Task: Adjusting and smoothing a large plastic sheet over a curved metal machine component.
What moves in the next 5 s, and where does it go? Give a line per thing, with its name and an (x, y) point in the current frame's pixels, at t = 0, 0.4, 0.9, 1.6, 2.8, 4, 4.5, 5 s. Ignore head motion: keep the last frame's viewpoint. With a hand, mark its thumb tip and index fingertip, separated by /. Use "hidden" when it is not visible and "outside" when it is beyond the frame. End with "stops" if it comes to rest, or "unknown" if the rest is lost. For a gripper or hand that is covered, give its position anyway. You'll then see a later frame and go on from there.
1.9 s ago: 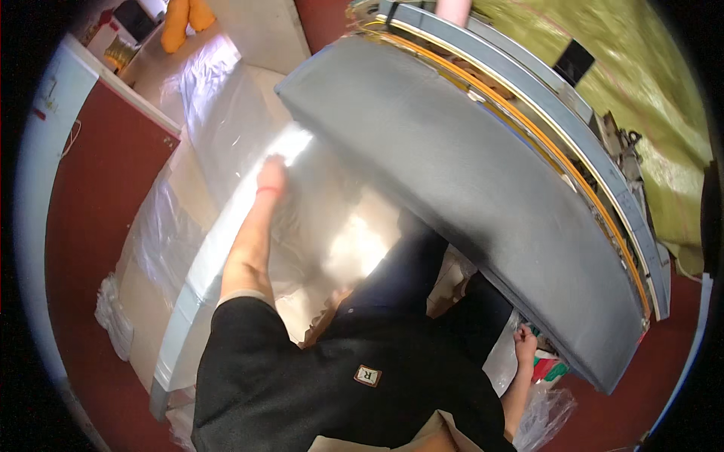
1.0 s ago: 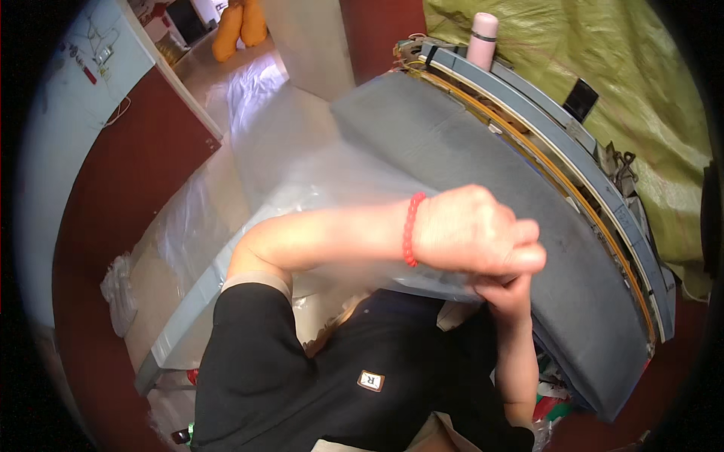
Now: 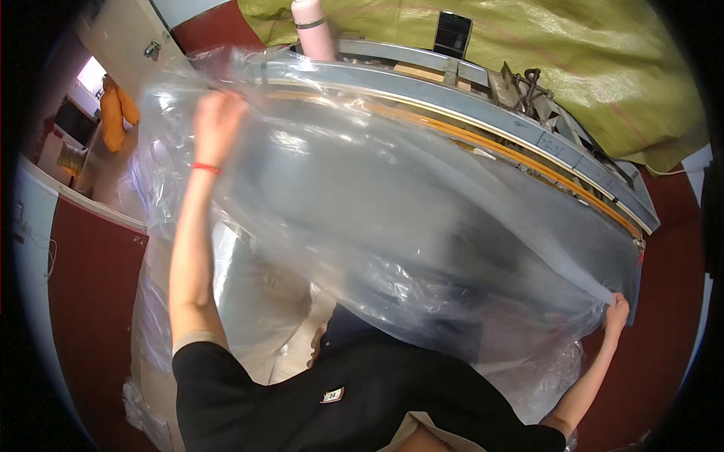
large clear plastic sheet: (379, 232) (402, 257) (470, 264) (340, 257) (231, 319) (507, 291) (545, 297) (511, 272)
left hand: (238, 107)/(230, 97) (297, 136)/(299, 126) (275, 129)/(263, 112) (224, 211)/(211, 191) (294, 254)/(302, 229) (453, 100)/(454, 112) (415, 135)/(409, 144) (381, 150)/(376, 160)
right hand: (614, 300)/(612, 298) (596, 332)/(599, 307) (602, 265)/(614, 253) (606, 257)/(612, 248) (395, 268)/(394, 184) (558, 318)/(562, 309) (655, 307)/(658, 305) (614, 265)/(623, 262)

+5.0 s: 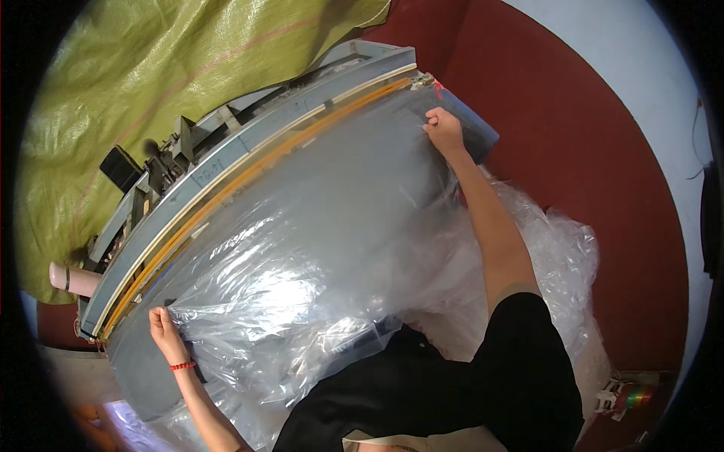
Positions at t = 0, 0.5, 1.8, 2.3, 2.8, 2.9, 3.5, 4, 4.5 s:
large clear plastic sheet: (317, 271) (309, 266) (304, 274) (246, 348) (232, 346) (233, 344) (254, 338) (268, 280) (263, 273)
left hand: (162, 307)/(168, 315) (159, 310)/(165, 316) (159, 312)/(165, 316) (150, 402)/(149, 400) (155, 376)/(138, 366) (153, 377)/(137, 366) (141, 337)/(138, 338) (113, 333)/(118, 335) (111, 331)/(113, 335)
right hand: (425, 126)/(431, 114) (424, 113)/(428, 113) (408, 117)/(417, 113) (421, 105)/(426, 102) (452, 103)/(460, 104) (460, 105)/(468, 107) (507, 107)/(510, 111) (436, 87)/(438, 89) (414, 80)/(417, 81)

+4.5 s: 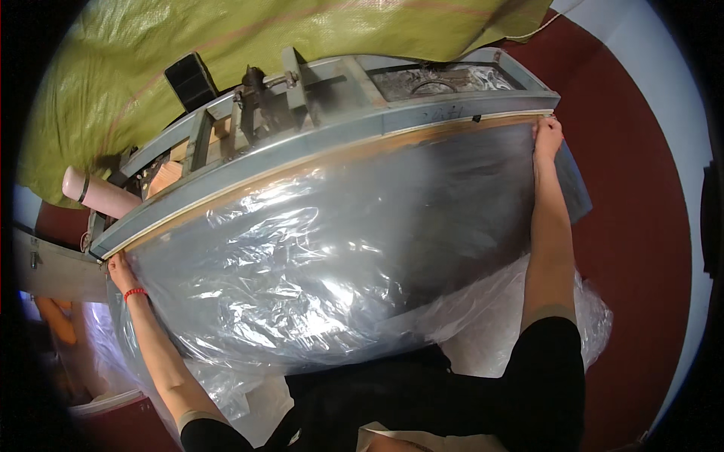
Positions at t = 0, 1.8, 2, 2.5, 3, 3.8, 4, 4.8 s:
large clear plastic sheet: (334, 260) (304, 369) (250, 359) (319, 305) (428, 303) (435, 308) (283, 376) (295, 325)
left hand: (119, 250)/(120, 255) (150, 367)/(151, 361) (62, 326)/(56, 327) (116, 284)/(109, 281) (515, 269)/(513, 262) (398, 391)/(418, 382) (227, 377)/(231, 367) (197, 328)/(178, 308)
right hand: (540, 117)/(542, 119) (629, 200)/(626, 202) (615, 187)/(610, 192) (575, 173)/(581, 179) (573, 172)/(578, 178) (579, 178)/(577, 183) (541, 205)/(532, 208) (564, 145)/(566, 148)

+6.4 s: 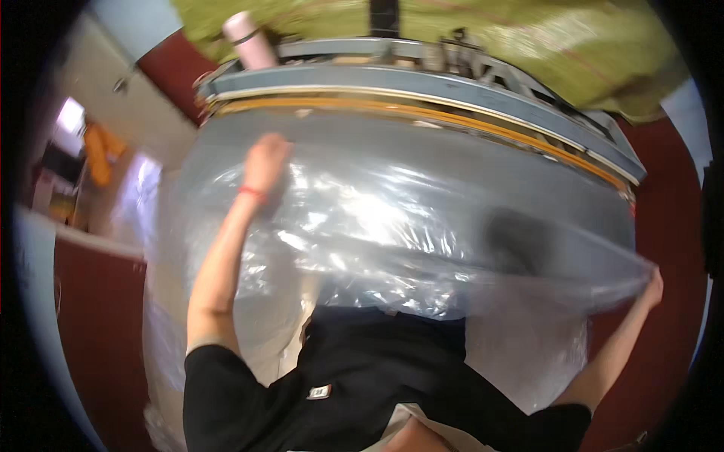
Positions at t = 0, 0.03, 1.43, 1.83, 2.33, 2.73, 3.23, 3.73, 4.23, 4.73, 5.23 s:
large clear plastic sheet: (402, 243) (409, 235) (427, 218) (342, 240) (371, 265) (369, 246) (428, 246) (487, 290) (487, 281) (411, 270) (412, 263)
left hand: (282, 143)/(280, 141) (278, 134)/(276, 134) (251, 126)/(252, 128) (235, 184)/(234, 183) (233, 253)/(235, 250) (142, 141)/(138, 137) (206, 137)/(198, 134) (559, 262)/(557, 258) (586, 284)/(587, 277) (192, 166)/(197, 161) (357, 211)/(351, 188)
right hand: (661, 272)/(658, 269) (662, 268)/(659, 264) (645, 230)/(645, 229) (380, 147)/(379, 113) (575, 194)/(575, 194) (652, 271)/(649, 272) (633, 250)/(633, 254) stops

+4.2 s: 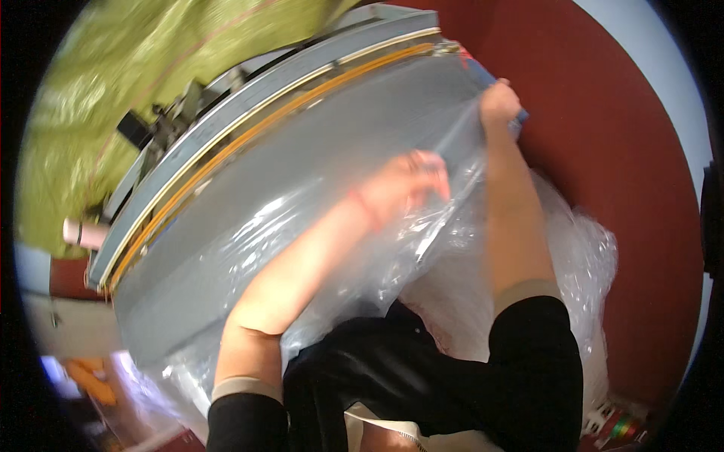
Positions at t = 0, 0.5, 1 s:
large clear plastic sheet: (362, 249) (262, 307) (292, 286)
left hand: (440, 178)/(442, 168) (113, 344)/(114, 338) (210, 290)/(196, 277)

